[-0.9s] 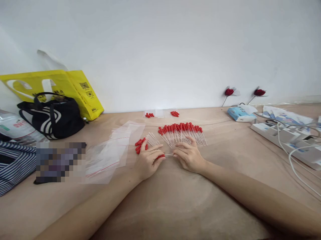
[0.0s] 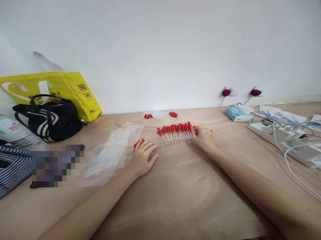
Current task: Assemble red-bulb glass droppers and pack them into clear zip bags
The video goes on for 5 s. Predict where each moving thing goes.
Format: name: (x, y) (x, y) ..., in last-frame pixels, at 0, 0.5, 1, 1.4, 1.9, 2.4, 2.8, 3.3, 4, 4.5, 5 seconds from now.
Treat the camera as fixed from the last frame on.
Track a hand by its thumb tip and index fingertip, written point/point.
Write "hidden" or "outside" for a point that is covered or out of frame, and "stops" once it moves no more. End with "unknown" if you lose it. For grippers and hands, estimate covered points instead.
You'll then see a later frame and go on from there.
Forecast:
red rubber bulb: hidden hidden hidden hidden (135, 145) (159, 159) (163, 158) (163, 157) (162, 160) stops
clear glass dropper tube: hidden hidden hidden hidden (164, 146) (175, 157) (172, 158) (171, 157) (170, 161) stops
left hand: (157, 155)/(159, 147) (157, 155)/(159, 151) (157, 156)/(159, 151) (145, 145)/(140, 144) (138, 144)/(139, 141) (158, 161)/(162, 158) (162, 159)/(166, 156) (163, 159)/(166, 157) (163, 160)/(166, 162) stops
right hand: (194, 132)/(193, 132) (199, 133)/(198, 132) (169, 143)/(169, 143) (162, 141)/(165, 141) (169, 148)/(171, 147) (179, 160)/(175, 154) (175, 159)/(172, 159) (174, 159)/(173, 160) (174, 161)/(173, 164) stops

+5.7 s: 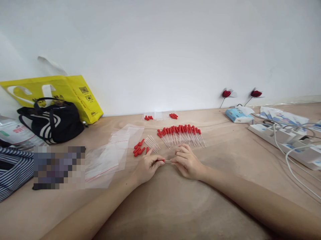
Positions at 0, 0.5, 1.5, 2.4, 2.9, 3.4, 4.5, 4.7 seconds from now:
red rubber bulb: (162, 161) (162, 162) (159, 149) (154, 134) (151, 135) stops
clear glass dropper tube: (170, 161) (169, 162) (169, 153) hidden hidden (158, 142) stops
red rubber bulb: hidden hidden hidden (142, 151) (153, 156) (159, 161) (163, 159) (163, 159)
left hand: (164, 160)/(166, 163) (165, 163)/(166, 164) (153, 153)/(154, 147) (150, 152)/(146, 152) (151, 158)/(152, 157) (162, 163)/(164, 160) (164, 161)/(167, 161) (164, 161)/(167, 161)
right hand: (175, 162)/(171, 164) (172, 162)/(169, 163) (172, 155)/(175, 158) (157, 141)/(159, 142) (157, 140)/(159, 141) (183, 160)/(180, 159) (178, 164)/(178, 165) (178, 163)/(177, 164)

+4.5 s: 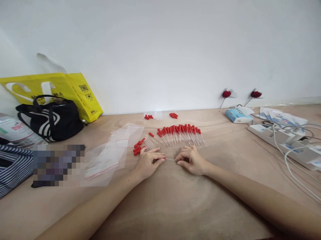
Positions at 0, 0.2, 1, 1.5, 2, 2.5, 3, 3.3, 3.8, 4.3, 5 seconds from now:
red rubber bulb: (162, 158) (163, 159) (161, 157) (161, 158) (161, 160) (161, 158) (164, 159) (164, 160) (164, 161) (164, 161) (160, 134)
clear glass dropper tube: (172, 159) (171, 159) (170, 157) (170, 158) (171, 160) (169, 159) (173, 158) (174, 159) (172, 160) (171, 162) (165, 140)
left hand: (163, 160)/(167, 160) (164, 160)/(167, 160) (163, 158)/(164, 159) (163, 159)/(164, 160) (164, 160)/(165, 163) (165, 160)/(165, 163) (166, 163)/(166, 160) (166, 162)/(168, 160) (164, 162)/(168, 162) (165, 161)/(167, 163) (145, 150)/(143, 144)
right hand: (178, 163)/(177, 164) (178, 162)/(177, 163) (175, 160)/(175, 161) (175, 160)/(175, 162) (175, 161)/(174, 163) (172, 160)/(172, 164) (177, 159)/(176, 161) (177, 159)/(177, 161) (176, 161)/(176, 163) (174, 162)/(174, 163) (166, 139)/(167, 143)

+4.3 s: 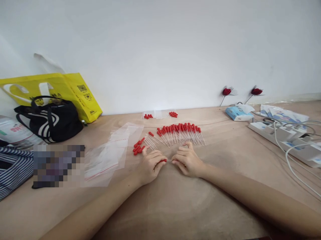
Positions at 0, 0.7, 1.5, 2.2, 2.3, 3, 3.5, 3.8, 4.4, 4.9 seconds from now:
red rubber bulb: (164, 161) (160, 133) stops
clear glass dropper tube: (171, 161) (165, 139) hidden hidden hidden (163, 141) stops
red rubber bulb: hidden hidden hidden (144, 146) (149, 149) (160, 158) (163, 156) (163, 155) (162, 157) (162, 157)
clear glass dropper tube: hidden hidden hidden hidden (164, 142) (171, 155) (171, 154) (171, 154) (170, 157) (169, 157)
left hand: (165, 160)/(167, 162) (145, 149)/(142, 143) (142, 150)/(139, 149) (144, 147)/(141, 149) (148, 151)/(146, 151) (160, 159)/(162, 158) (163, 157)/(165, 158) (163, 157)/(164, 157) (163, 157)/(164, 158) (164, 157)/(165, 160)
right hand: (174, 161)/(174, 162) (166, 138)/(167, 142) (153, 139)/(156, 138) (163, 141)/(164, 142) (170, 143)/(171, 145) (176, 155)/(179, 155) (178, 154)/(174, 153) (176, 156)/(173, 156) (175, 159)/(173, 159) (174, 158)/(173, 160)

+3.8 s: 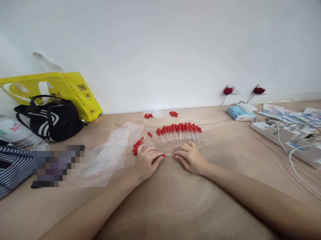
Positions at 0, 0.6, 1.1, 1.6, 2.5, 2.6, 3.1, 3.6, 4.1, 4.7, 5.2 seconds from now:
red rubber bulb: (162, 155) (161, 157) (161, 158) (161, 158) (154, 132) stops
clear glass dropper tube: (171, 155) (170, 158) (169, 158) (168, 158) hidden hidden hidden hidden (160, 140) stops
red rubber bulb: hidden hidden hidden hidden hidden hidden (139, 142) (151, 146) (164, 156) stops
clear glass dropper tube: hidden hidden hidden hidden hidden hidden hidden (163, 145) (173, 154) stops
left hand: (162, 157)/(164, 158) (163, 157)/(164, 159) (164, 158)/(164, 160) (164, 158)/(164, 160) (143, 148)/(139, 144) (141, 146)/(137, 144) (142, 142)/(141, 143) (152, 148)/(152, 148) (163, 156)/(166, 157) stops
right hand: (176, 157)/(173, 157) (175, 160)/(173, 160) (174, 159)/(173, 161) (171, 158)/(171, 160) (157, 139)/(157, 138) (158, 139)/(157, 138) (150, 143)/(154, 141) (167, 145)/(168, 146) (181, 157)/(178, 157) (174, 154)/(175, 155) (175, 155)/(175, 156)

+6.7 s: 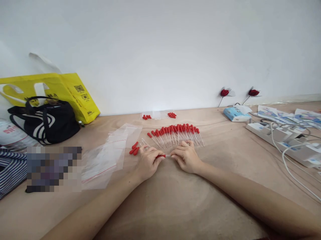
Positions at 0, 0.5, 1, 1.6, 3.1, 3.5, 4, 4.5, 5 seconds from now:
red rubber bulb: (162, 156) (162, 157) (161, 158) (159, 156) (156, 134) hidden hidden hidden hidden
red rubber bulb: hidden hidden hidden hidden (136, 150) (144, 152) (150, 150) (159, 158) (159, 158)
clear glass dropper tube: hidden hidden hidden hidden (146, 146) (152, 147) (174, 147) (171, 159) (170, 156)
left hand: (164, 156)/(165, 157) (164, 157)/(164, 159) (165, 158)/(164, 159) (164, 157)/(163, 157) (141, 150)/(139, 147) (148, 152)/(149, 150) (153, 150)/(156, 150) (159, 160)/(163, 158) (161, 159)/(163, 157)
right hand: (173, 156)/(171, 158) (172, 158)/(171, 159) (173, 157)/(171, 159) (174, 158)/(172, 156) (152, 144)/(155, 144) (158, 147)/(159, 148) (181, 148)/(183, 149) (177, 161)/(180, 157) (176, 155)/(178, 156)

